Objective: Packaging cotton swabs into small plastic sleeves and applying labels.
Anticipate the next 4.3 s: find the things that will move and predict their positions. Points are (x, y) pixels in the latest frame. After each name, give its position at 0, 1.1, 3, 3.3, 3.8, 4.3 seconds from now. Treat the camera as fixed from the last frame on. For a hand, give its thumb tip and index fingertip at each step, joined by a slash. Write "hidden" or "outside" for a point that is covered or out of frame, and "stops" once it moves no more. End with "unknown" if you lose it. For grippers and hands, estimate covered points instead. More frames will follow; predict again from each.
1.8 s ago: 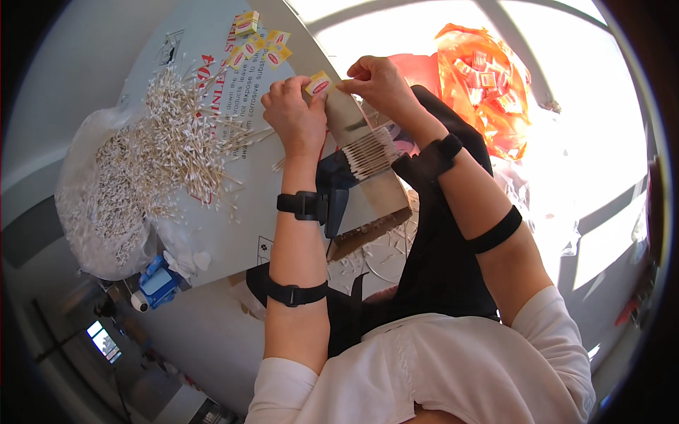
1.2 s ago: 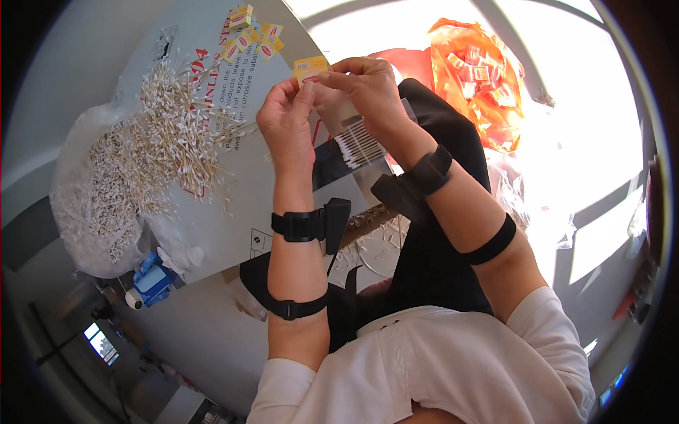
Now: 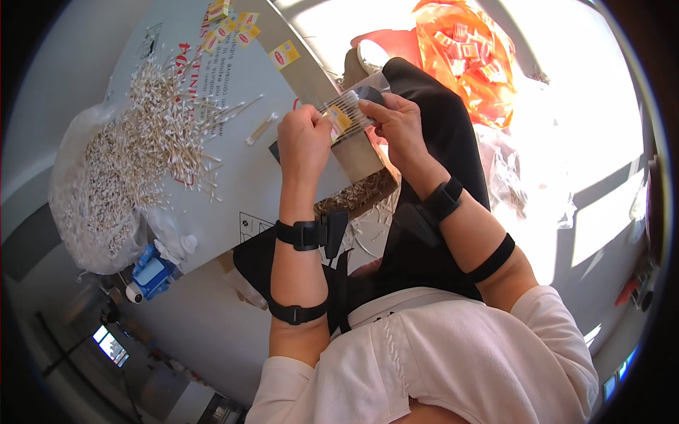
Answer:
yellow paper label: (338, 119) (341, 117) (350, 110) (350, 111) (344, 116) (333, 121)
left hand: (323, 121)/(320, 129) (354, 139)/(309, 110) (237, 191)/(224, 189) (238, 191)/(223, 189) (231, 194)/(218, 192) (232, 183)/(224, 185)
right hand: (360, 99)/(364, 106) (353, 86)/(352, 91) (385, 120)/(346, 85) (373, 116)/(341, 91) (371, 117)/(330, 97) (286, 164)/(278, 160)

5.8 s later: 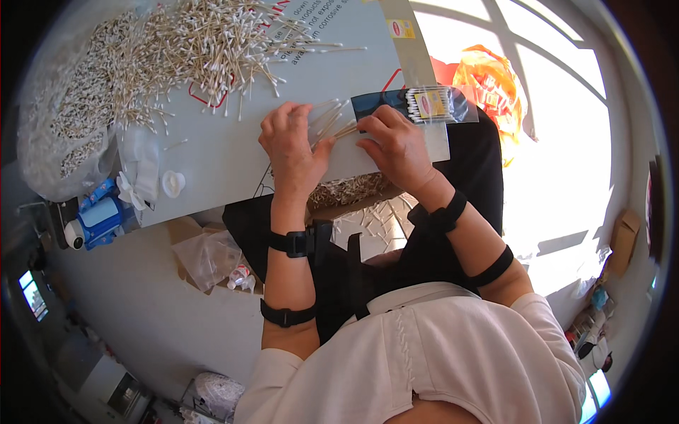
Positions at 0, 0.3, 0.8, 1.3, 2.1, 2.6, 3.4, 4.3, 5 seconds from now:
left hand: (326, 137)/(311, 104) (325, 140)/(306, 104) (317, 131)/(310, 106) (341, 143)/(326, 121) (336, 134)/(322, 113) (289, 89)/(283, 92) (300, 110)/(300, 100) (292, 80)/(292, 81) (292, 93)/(289, 89)
right hand: (364, 144)/(366, 130) (356, 144)/(354, 135) (356, 137)/(362, 136) (347, 67)/(350, 60) (340, 85)/(344, 81) (337, 89)/(340, 85) (348, 74)/(350, 72) (333, 67)/(339, 66) (338, 103)/(346, 99)

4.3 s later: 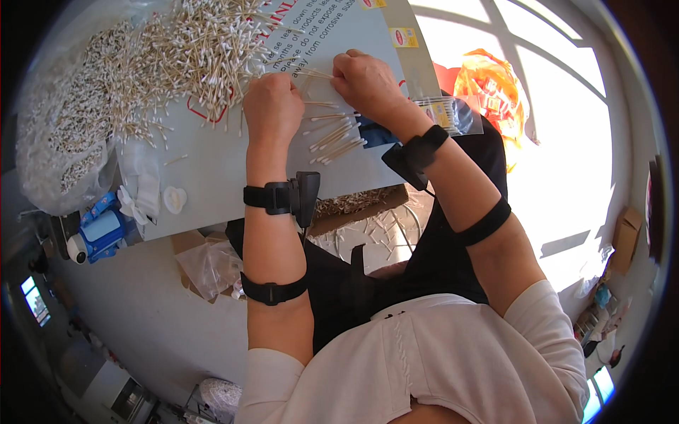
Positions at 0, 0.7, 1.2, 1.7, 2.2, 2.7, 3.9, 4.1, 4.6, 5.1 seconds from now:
row of cotton swabs: (336, 140) (336, 140) (336, 140) (336, 140) (336, 134) (341, 129) (347, 122) (352, 131) stops
left hand: (292, 92)/(292, 92) (292, 105)/(289, 102) (302, 96)/(291, 95) (305, 109)/(301, 106) (308, 124)/(308, 111) (345, 146)/(318, 106) (329, 117)/(322, 99) (337, 133)/(327, 108) (306, 124)/(294, 98) (315, 119)/(292, 96)
right hand: (334, 78)/(340, 76) (340, 116)/(348, 111) (361, 92)/(365, 87) (331, 79)/(333, 72) (336, 90)/(338, 86) (359, 106)/(357, 92) (371, 91)/(356, 81) (366, 92)/(352, 81) (375, 102)/(364, 83) (365, 104)/(361, 87)

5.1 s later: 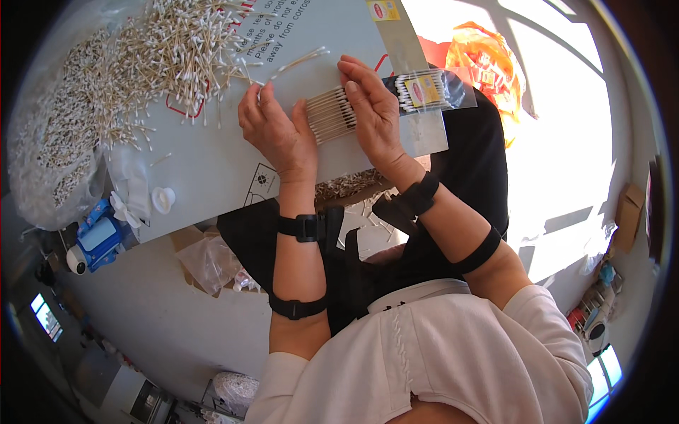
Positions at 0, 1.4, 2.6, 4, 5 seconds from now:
row of cotton swabs: (330, 114) (329, 110) (339, 109) stops
left hand: (297, 103)/(270, 82) (271, 104)/(260, 78) (360, 143)/(324, 93) (360, 143)/(323, 94) unknown
right hand: (347, 82)/(342, 66) (368, 72)/(358, 57) (365, 113)/(365, 109) (356, 99)/(355, 97) (350, 78)/(342, 69)

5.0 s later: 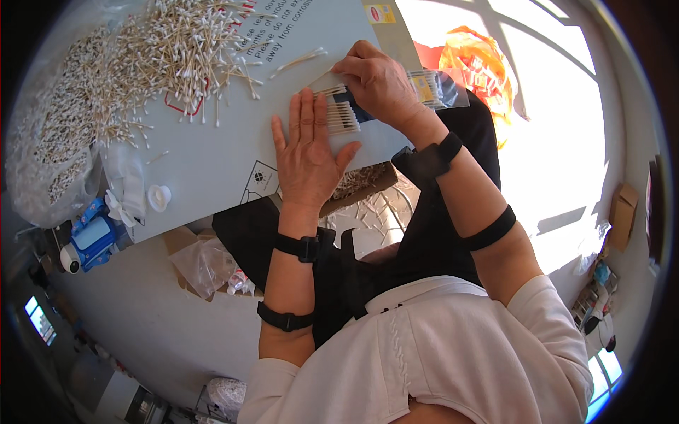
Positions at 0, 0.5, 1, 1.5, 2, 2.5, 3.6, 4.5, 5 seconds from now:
row of cotton swabs: (422, 89) (422, 89) (422, 89) (422, 89) (422, 89) (422, 89) (422, 89) (422, 89) (407, 92)
right hand: (346, 79)/(338, 70) (355, 131)/(341, 104) (357, 137)/(341, 117) (356, 120)/(359, 118) (358, 116)/(363, 119) (358, 112)/(362, 114) (359, 122)/(364, 119) (370, 134)/(374, 98) (408, 102)/(415, 61)

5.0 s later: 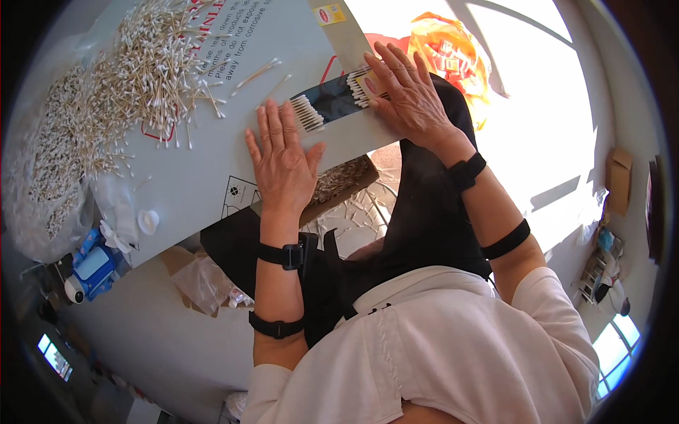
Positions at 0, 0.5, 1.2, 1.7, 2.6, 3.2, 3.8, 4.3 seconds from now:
yellow paper label: (371, 85) (367, 86) (370, 86) (370, 87) (376, 84) (388, 81) stops
clear plastic sleeve: (382, 82) (385, 81) (387, 81) (380, 84) (384, 81) (400, 79) stops
row of cotton swabs: (363, 87) (365, 87) (369, 86) (373, 87) (376, 84) (388, 81) stops
row of cotton swabs: (304, 113) (338, 96) (345, 96) (343, 96) (365, 88) (380, 83) stops
single cotton swab: (275, 89) (275, 89) (275, 89) (275, 89) (275, 89) (282, 114) (287, 136) (277, 135)
pair of cotton swabs: (257, 75) (257, 75) (257, 75) (257, 75) (257, 75) (250, 81) (266, 124) (271, 134)
left hand: (322, 141)/(286, 102) (359, 119)/(320, 81) (364, 109)/(329, 72) (317, 78)/(298, 56) (338, 71)/(325, 51) (278, 125)/(276, 121) (222, 106)/(211, 110) (233, 113)/(222, 123)
right hand: (369, 97)/(369, 54) (360, 110)/(364, 63) (373, 98)/(376, 59) (395, 61)/(380, 56) (393, 60)/(380, 59) (270, 75)/(266, 66) (294, 136)/(288, 116) (299, 132)/(298, 125)

